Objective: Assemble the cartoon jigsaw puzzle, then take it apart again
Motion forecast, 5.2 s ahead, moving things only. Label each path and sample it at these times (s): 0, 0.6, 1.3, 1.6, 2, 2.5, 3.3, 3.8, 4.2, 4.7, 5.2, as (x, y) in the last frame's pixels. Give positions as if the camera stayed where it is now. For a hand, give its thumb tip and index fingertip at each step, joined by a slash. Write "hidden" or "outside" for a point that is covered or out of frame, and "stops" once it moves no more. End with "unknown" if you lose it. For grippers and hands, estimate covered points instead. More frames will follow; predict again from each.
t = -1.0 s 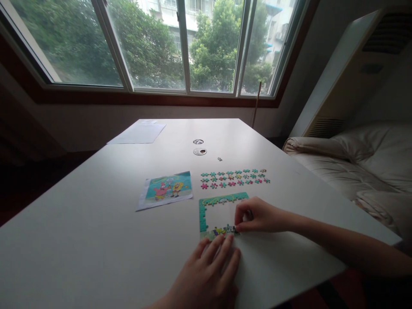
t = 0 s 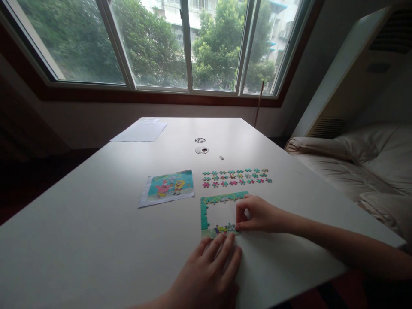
light green edge puzzle piece: (221, 158) (221, 158) (222, 157) (223, 158) (223, 160) (238, 196) (243, 227) (247, 224) (249, 225) (247, 225) (245, 229)
left hand: (238, 282)/(240, 251) (238, 282)/(240, 252) (235, 283)/(239, 251) (236, 281)/(240, 251) (238, 282)/(239, 250) (239, 278)/(240, 251) (253, 275)/(248, 253) (253, 281)/(251, 251) (253, 279)/(251, 251) stops
right hand: (236, 229)/(241, 225) (234, 208)/(237, 207) (222, 160)/(218, 155) (223, 161)/(221, 158) (222, 162)/(223, 158) (239, 195)/(236, 192) (243, 227)/(240, 224) (252, 228)/(248, 222) (253, 229)/(250, 224) (253, 229)/(243, 225) (247, 233)/(244, 230)

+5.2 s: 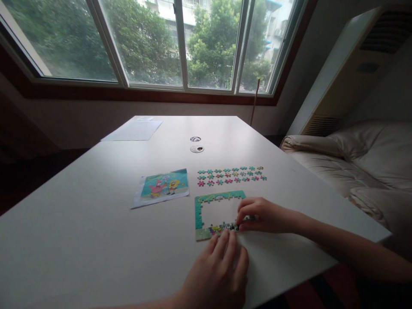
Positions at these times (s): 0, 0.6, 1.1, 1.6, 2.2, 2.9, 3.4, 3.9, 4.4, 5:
left hand: (245, 274)/(244, 248) (245, 272)/(244, 248) (247, 277)/(246, 247) (246, 280)/(247, 249) (244, 284)/(247, 256) (202, 226)/(200, 198) stops
right hand: (242, 230)/(239, 228) (242, 229)/(238, 228) (250, 232)/(246, 224) (249, 231)/(245, 224) (250, 230)/(244, 222) (255, 225)/(240, 192) (254, 223)/(238, 193) (258, 219)/(242, 188) (257, 221)/(242, 191) (259, 224)/(242, 191)

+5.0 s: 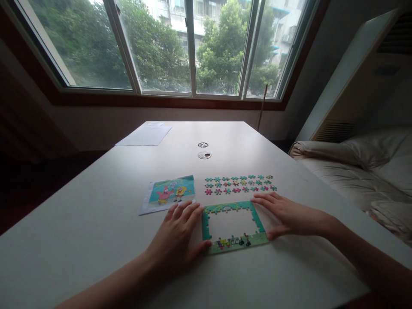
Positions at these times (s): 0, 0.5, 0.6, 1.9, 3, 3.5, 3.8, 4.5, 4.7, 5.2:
teal patterned puzzle piece: (252, 183) (252, 183) (252, 183) (252, 183) (253, 182) (229, 210) (227, 213) stops
left hand: (208, 241)/(206, 210) (204, 235)/(206, 219) (202, 232)/(201, 212) (201, 233)/(205, 218) stops
right hand: (270, 240)/(251, 202) (267, 240)/(251, 204) (267, 239)/(251, 204) (267, 241)/(251, 203) (253, 186)/(252, 182) (232, 212)/(232, 206) (230, 213)/(230, 209) (230, 216)/(228, 213) stops

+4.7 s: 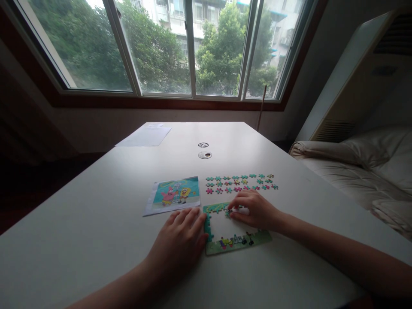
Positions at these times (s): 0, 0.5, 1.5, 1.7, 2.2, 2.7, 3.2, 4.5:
right hand: (232, 216)/(230, 211) (231, 215)/(232, 211) (230, 213)/(231, 214) (231, 213)/(230, 214) (240, 209)/(233, 205) (243, 207)/(240, 209) (244, 207)/(241, 210) (213, 180)/(211, 178)

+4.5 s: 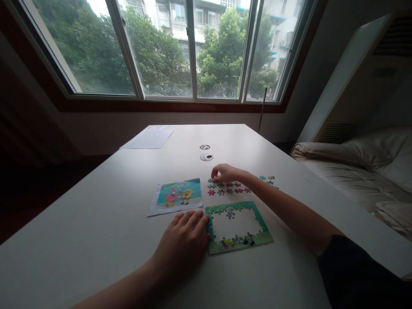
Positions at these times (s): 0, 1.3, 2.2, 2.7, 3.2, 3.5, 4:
turquoise puzzle piece: (211, 180) (215, 218) stops
left hand: (205, 233)/(210, 220) (205, 232)/(210, 220) (206, 230)/(210, 219) (205, 232)/(210, 220) (205, 233)/(214, 224) (205, 232)/(215, 224) (207, 234)/(214, 228)
right hand: (214, 182)/(213, 180) (220, 223)/(212, 219) (215, 222)/(213, 214) (217, 225)/(212, 217) (255, 214)/(246, 204) (259, 219)/(250, 206) (258, 216)/(251, 208)

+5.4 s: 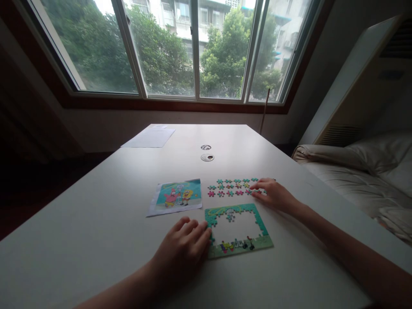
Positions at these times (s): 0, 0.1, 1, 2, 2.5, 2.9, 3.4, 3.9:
pink and teal puzzle piece: (248, 191) (249, 191) (237, 196) (214, 232) (216, 233) stops
left hand: (209, 238)/(216, 234) (209, 238)/(214, 235) (209, 239)/(213, 239) (208, 239)/(211, 240) (208, 240)/(216, 234) (208, 242)/(216, 234) (208, 243)/(218, 237) (207, 249)/(215, 243)
right hand: (254, 193)/(250, 190) (250, 194)/(248, 191) (239, 198)/(235, 198) (218, 230)/(221, 231) (221, 231)/(222, 231) (222, 230)/(222, 230) (226, 236)/(220, 237) (251, 199)/(246, 199)

